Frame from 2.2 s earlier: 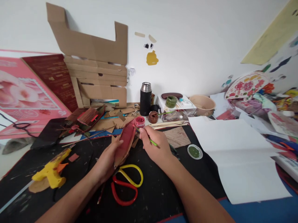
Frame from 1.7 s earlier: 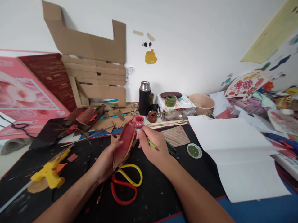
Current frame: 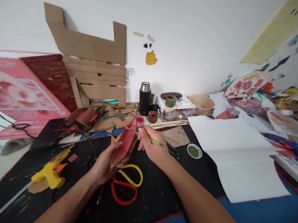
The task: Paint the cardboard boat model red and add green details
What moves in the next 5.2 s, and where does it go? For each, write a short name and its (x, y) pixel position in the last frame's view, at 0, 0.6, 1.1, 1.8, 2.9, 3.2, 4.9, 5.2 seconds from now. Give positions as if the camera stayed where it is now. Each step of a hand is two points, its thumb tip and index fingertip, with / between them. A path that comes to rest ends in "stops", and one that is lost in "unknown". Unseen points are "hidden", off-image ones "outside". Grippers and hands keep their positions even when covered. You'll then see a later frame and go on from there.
green-handled paintbrush: (145, 137) (146, 138) (152, 134) (151, 135) (150, 137) (150, 137) (146, 137) (146, 136)
right hand: (139, 128)/(139, 140) (139, 128)/(140, 140) (145, 124)/(145, 136) (145, 125)/(144, 136) (144, 127)/(144, 138) (145, 127)/(144, 137) (140, 126)/(140, 139) (142, 125)/(141, 138)

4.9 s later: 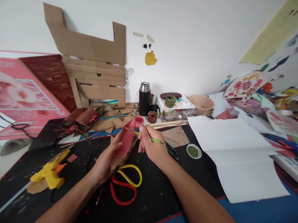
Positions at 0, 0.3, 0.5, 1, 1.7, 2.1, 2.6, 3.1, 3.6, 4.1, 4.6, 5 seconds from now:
right hand: (139, 126)/(139, 139) (141, 125)/(141, 138) (143, 124)/(142, 137) (141, 126)/(140, 139) (142, 126)/(142, 138) (146, 124)/(144, 136) (139, 128)/(139, 140) (144, 125)/(143, 137) (139, 127)/(139, 139) (141, 126)/(141, 139) (139, 127)/(139, 140) (143, 124)/(141, 138)

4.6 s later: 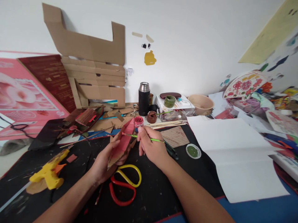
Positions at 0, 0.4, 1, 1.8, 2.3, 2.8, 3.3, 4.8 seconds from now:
left hand: (124, 140)/(129, 133) (124, 141)/(128, 142) (123, 141)/(127, 142) (123, 141)/(127, 144) (123, 141)/(128, 144) (123, 141)/(127, 144) (124, 141)/(128, 144) (124, 142)/(128, 131)

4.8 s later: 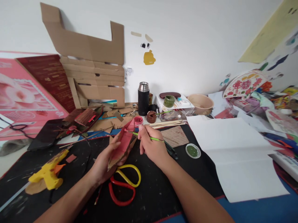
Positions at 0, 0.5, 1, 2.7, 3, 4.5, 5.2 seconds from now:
red-painted cardboard boat: (122, 145) (121, 145) (120, 144) hidden (123, 142) (125, 142) (112, 135)
green-handled paintbrush: (144, 136) (143, 137) (143, 137) (158, 127) (145, 134) (145, 136) (151, 133)
left hand: (124, 142)/(128, 131) (124, 142)/(127, 139) (124, 143)/(127, 141) unknown
right hand: (138, 125)/(139, 139) (138, 124)/(139, 139) (138, 124)/(139, 139) (157, 116)/(152, 128) (141, 126)/(139, 138) (140, 130)/(138, 139) (143, 122)/(141, 132)

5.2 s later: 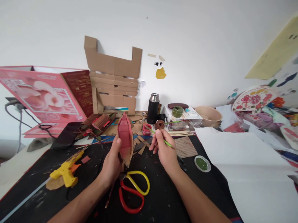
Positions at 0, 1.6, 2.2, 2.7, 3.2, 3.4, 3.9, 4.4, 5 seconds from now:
green-handled paintbrush: (162, 139) (161, 141) (150, 146) (149, 149) (152, 147) (149, 147) (164, 136) (162, 130) (152, 126)
right hand: (156, 129)/(153, 138) (153, 130)/(151, 142) (144, 137)/(143, 149) (143, 140)/(142, 151) (144, 138)/(143, 149) (143, 138)/(143, 150) (159, 126)/(156, 134) (154, 121)/(153, 132) (146, 121)/(146, 130)

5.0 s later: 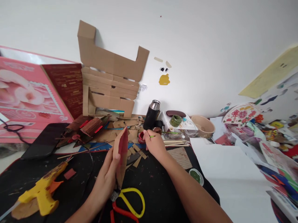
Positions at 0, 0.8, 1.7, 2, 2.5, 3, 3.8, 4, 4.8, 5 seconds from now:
green-handled paintbrush: (150, 137) (153, 138) (153, 155) (154, 164) (155, 165) (152, 168) (156, 164) (155, 167) (152, 169) (152, 169)
right hand: (144, 131)/(144, 140) (147, 134)/(147, 141) (158, 144)/(152, 156) (152, 156)/(146, 166) (151, 155)/(146, 167) (147, 159)/(142, 170) (153, 156)/(147, 167) (152, 157)/(147, 169) (148, 159)/(143, 172) (148, 160)/(142, 173)

